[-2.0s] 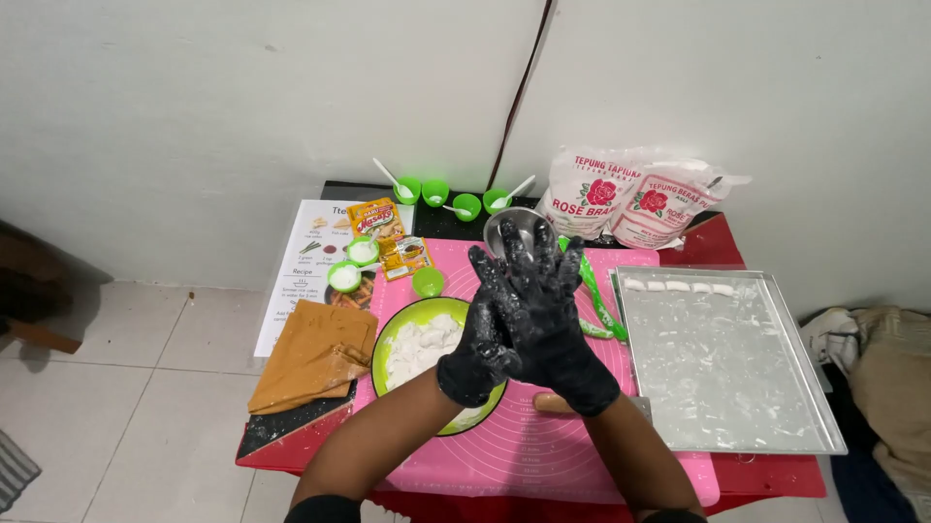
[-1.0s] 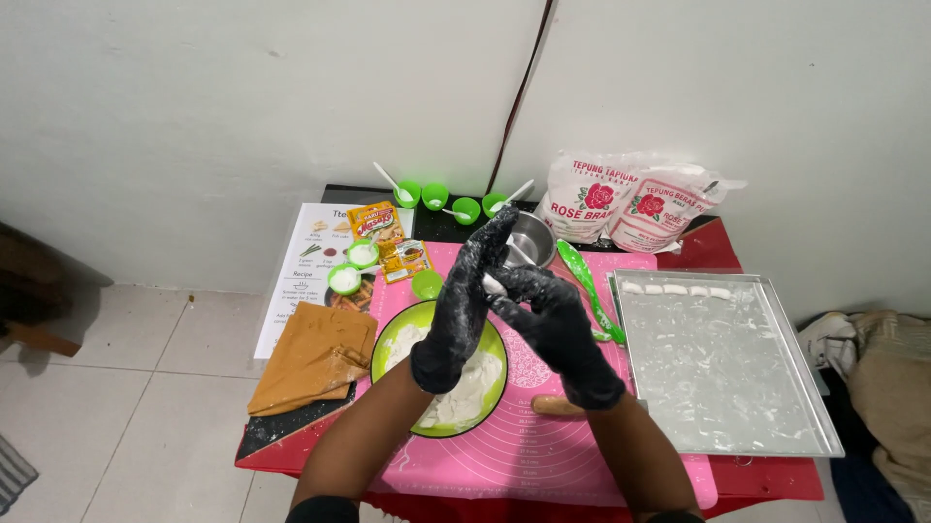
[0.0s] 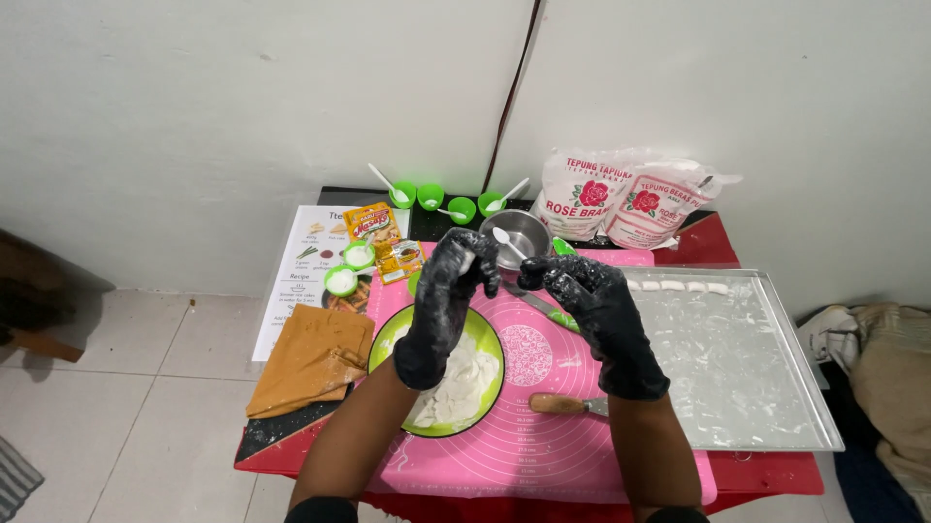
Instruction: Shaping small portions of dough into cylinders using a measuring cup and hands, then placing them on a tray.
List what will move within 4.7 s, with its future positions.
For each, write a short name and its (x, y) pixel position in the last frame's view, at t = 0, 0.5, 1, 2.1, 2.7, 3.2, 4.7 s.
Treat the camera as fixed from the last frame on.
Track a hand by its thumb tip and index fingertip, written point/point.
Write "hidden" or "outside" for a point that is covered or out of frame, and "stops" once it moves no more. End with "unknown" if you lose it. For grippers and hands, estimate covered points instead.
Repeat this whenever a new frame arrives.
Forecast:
small white dough cylinder: (465, 263) (467, 249) (469, 237) hidden (508, 264) (483, 257) (460, 273)
left hand: (468, 255)/(487, 249) (426, 236)/(444, 283) (479, 237)/(480, 206) (533, 297)/(544, 275) (522, 264)/(537, 253) (475, 238)/(500, 247) (445, 232)/(465, 278)
right hand: (543, 263)/(537, 255) (538, 272)/(531, 263) (547, 270)/(537, 264) (521, 293)/(535, 265) (516, 284)/(517, 272) (534, 284)/(538, 258) (529, 283)/(529, 261)

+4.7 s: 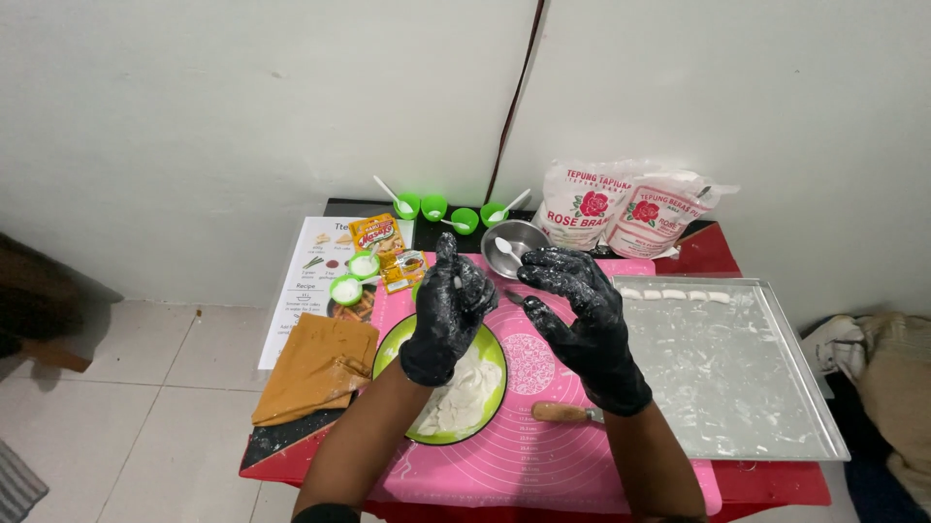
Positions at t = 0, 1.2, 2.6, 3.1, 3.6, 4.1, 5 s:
small white dough cylinder: (458, 283) (455, 285) (471, 278) (498, 282) (517, 265) (523, 267) (521, 289)
left hand: (444, 243)/(463, 288) (439, 243)/(488, 244) (464, 235)/(491, 227) (472, 241)/(510, 224) (497, 273)/(504, 240) (516, 286)/(519, 244) (521, 298)/(521, 276)
right hand: (524, 292)/(524, 271) (517, 303)/(517, 281) (491, 310)/(493, 288) (488, 294)/(498, 271) (513, 276)/(525, 252) (518, 270)/(532, 243) (524, 283)/(543, 252)

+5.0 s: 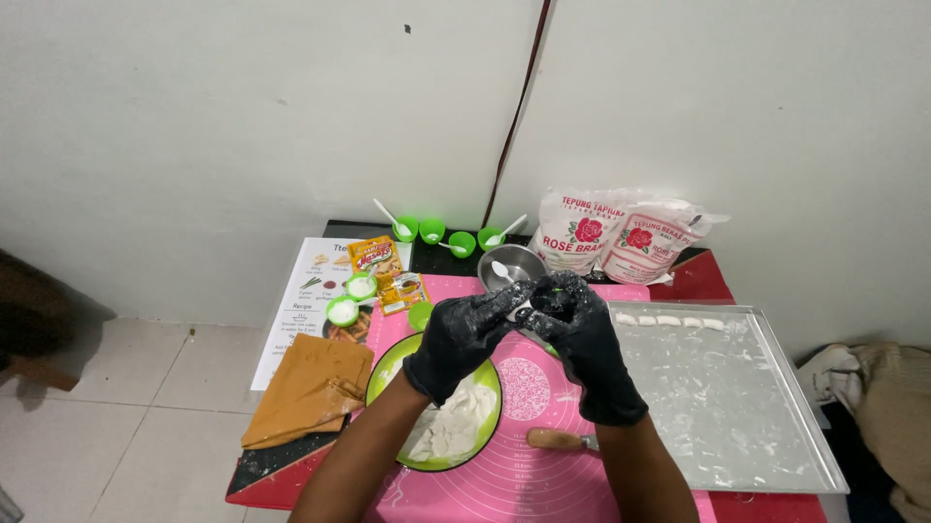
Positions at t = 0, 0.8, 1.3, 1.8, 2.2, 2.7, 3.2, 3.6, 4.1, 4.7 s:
small white dough cylinder: (519, 311) hidden hidden hidden hidden hidden (482, 312) (485, 311) hidden hidden
left hand: (519, 319)/(519, 297) (450, 250)/(450, 289) (475, 266)/(492, 250) (439, 266)/(447, 314) (483, 270)/(494, 250) (476, 268)/(493, 246) (493, 274)/(508, 250) (496, 281)/(506, 252) (486, 285)/(516, 280) (495, 291)/(531, 295)
right hand: (522, 305)/(542, 275) (536, 311)/(537, 276) (548, 304)/(551, 264) (543, 308)/(542, 270) (530, 313)/(530, 276) (522, 317)/(528, 279) (522, 310)/(527, 283) (529, 303)/(534, 274) (473, 350)/(480, 289) (498, 320)/(490, 269)

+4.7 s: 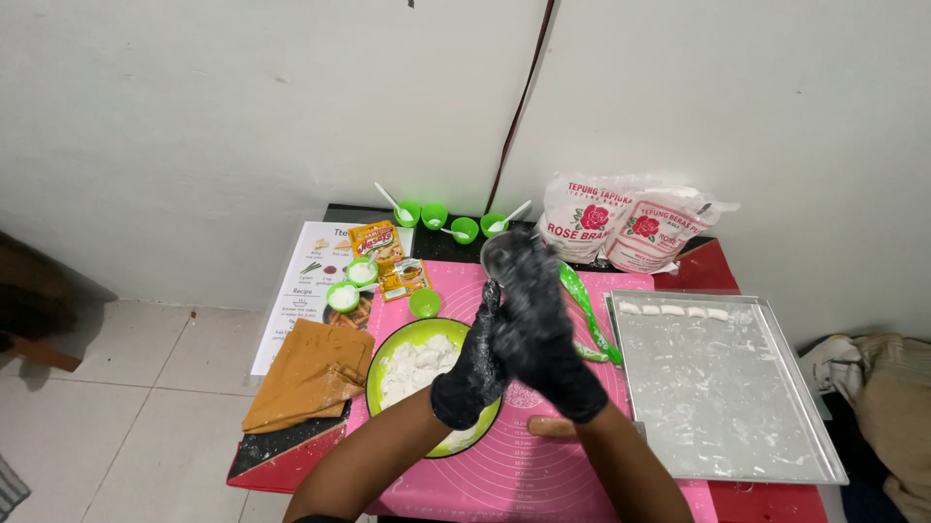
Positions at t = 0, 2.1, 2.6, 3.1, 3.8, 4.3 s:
small white dough cylinder: hidden (508, 326) hidden hidden (537, 379) (537, 379)
left hand: (497, 283)/(534, 287) (482, 270)/(533, 269) (490, 271)/(527, 284) (485, 276)/(526, 281) (399, 247)/(448, 219) (431, 252)/(478, 232)
right hand: (500, 313)/(493, 261) (534, 285)/(537, 235) (487, 314)/(494, 256) (486, 324)/(493, 253) (525, 296)/(521, 263) (543, 394)/(528, 367)

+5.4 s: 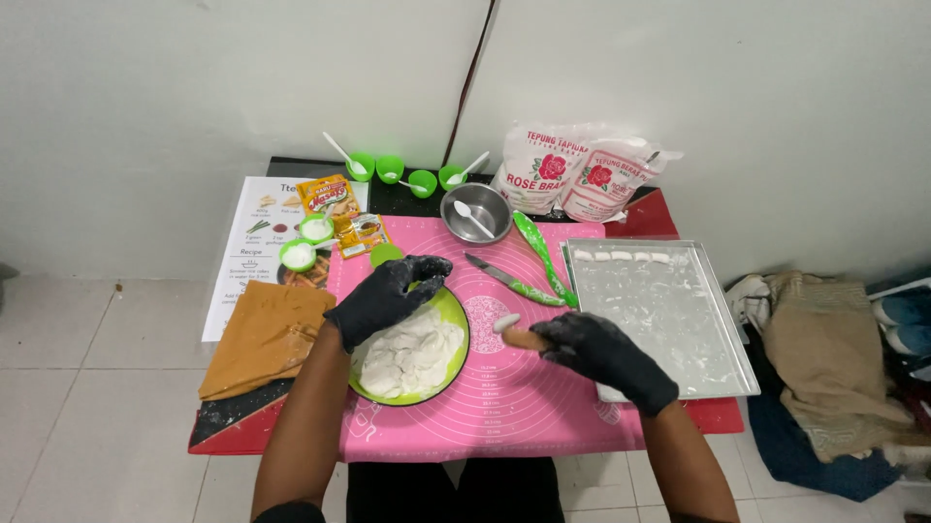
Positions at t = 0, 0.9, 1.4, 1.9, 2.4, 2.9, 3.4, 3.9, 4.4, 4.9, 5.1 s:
wooden-handled metal scraper: (544, 343) (543, 284) (537, 288) (523, 295) (518, 299) (550, 294) (536, 350) (550, 350) stops
right hand: (540, 355)/(533, 331) (530, 299)/(535, 285) (526, 301)/(531, 290) (509, 307)/(515, 293) (511, 309)/(514, 299) (534, 312)/(542, 285) (515, 343)/(509, 307) (500, 350)/(490, 312) (569, 301)/(571, 281) (685, 247)/(688, 237) (679, 245)/(681, 234)

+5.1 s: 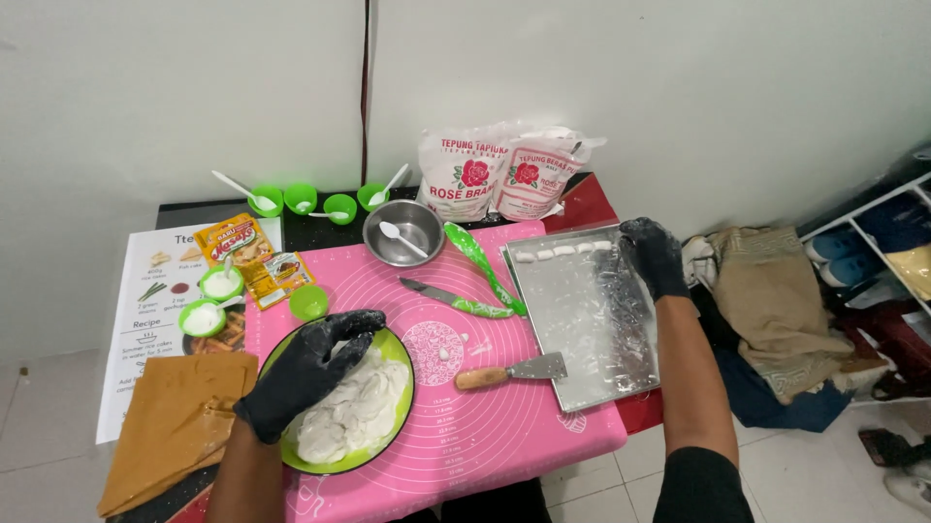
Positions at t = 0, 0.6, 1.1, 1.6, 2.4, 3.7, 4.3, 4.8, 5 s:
small white dough cylinder: (442, 368) (442, 368) (620, 247) (622, 247) (624, 248) hidden (610, 257) stops
left hand: (371, 339)/(382, 322) (373, 341)/(382, 322) (376, 338)/(381, 321) (375, 338)/(381, 320) (377, 341)/(381, 321) (375, 343)/(383, 324) (373, 345)/(381, 326) (353, 336)/(363, 317) (344, 328)/(356, 313)
right hand: (621, 237)/(621, 226) (638, 237)/(633, 227) (623, 244)/(616, 234) (627, 248)/(624, 236) (633, 249)/(632, 240) (569, 281)/(564, 265) (459, 357)/(447, 342) (451, 388)/(436, 363) (440, 384)/(427, 364)

